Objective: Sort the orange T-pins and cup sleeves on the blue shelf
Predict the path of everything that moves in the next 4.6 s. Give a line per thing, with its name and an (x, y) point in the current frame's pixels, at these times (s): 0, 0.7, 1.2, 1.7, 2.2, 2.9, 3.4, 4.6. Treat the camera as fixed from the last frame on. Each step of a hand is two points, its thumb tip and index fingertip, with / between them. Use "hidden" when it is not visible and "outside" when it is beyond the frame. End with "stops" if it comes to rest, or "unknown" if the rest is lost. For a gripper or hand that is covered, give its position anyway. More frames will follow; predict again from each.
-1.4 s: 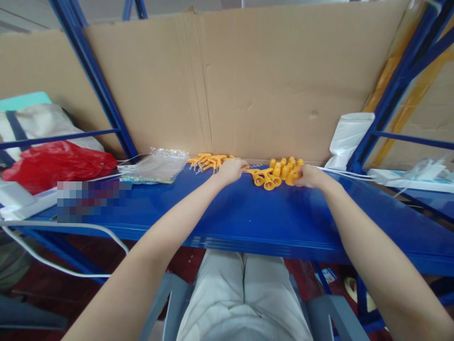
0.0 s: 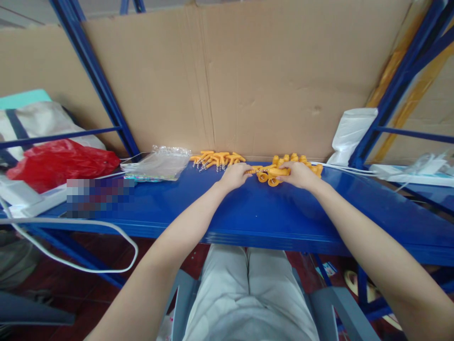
orange cup sleeve: (279, 172) (272, 173) (273, 170) (272, 169) stops
left hand: (249, 174)/(252, 171) (253, 175)/(255, 155) (251, 177)/(249, 171) (249, 171)/(249, 167) stops
right hand: (276, 176)/(272, 169) (271, 177)/(265, 171) (272, 174)/(267, 168) (271, 174)/(268, 161) (272, 170)/(273, 167) (275, 159)/(274, 174) (270, 170)/(271, 165) (270, 170)/(272, 166)

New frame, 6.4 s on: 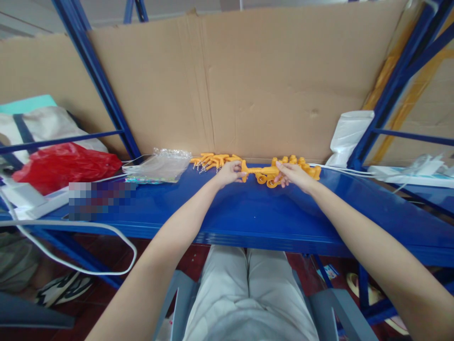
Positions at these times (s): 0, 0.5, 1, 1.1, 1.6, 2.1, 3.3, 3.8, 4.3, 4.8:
left hand: (249, 176)/(246, 170) (249, 175)/(246, 169) (251, 174)/(246, 169) (252, 173)/(246, 169) (253, 173)/(245, 170) (257, 172)/(243, 170) (252, 173)/(244, 170) (253, 172)/(245, 167) (252, 171)/(244, 168) (250, 170)/(245, 168)
right hand: (272, 160)/(273, 172) (270, 164)/(272, 173) (271, 163)/(271, 172) (271, 163)/(271, 172) (269, 164)/(269, 171) (267, 166)/(266, 171) (269, 165)/(272, 176) (272, 158)/(273, 176) (270, 170)/(272, 166) (272, 168)/(271, 167)

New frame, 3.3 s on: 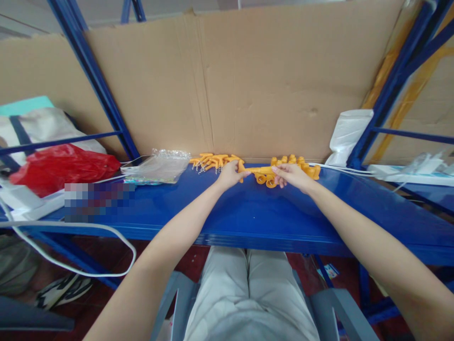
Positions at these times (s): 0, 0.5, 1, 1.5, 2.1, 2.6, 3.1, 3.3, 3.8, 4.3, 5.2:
right hand: (268, 164)/(271, 176) (271, 158)/(272, 175) (269, 170)/(272, 166) (271, 168)/(270, 167) (269, 164)/(271, 168) (274, 169)/(270, 167) (276, 171)/(273, 168) (274, 168)/(273, 168) (271, 168)/(270, 169) (271, 170)/(271, 171) (264, 170)/(265, 169)

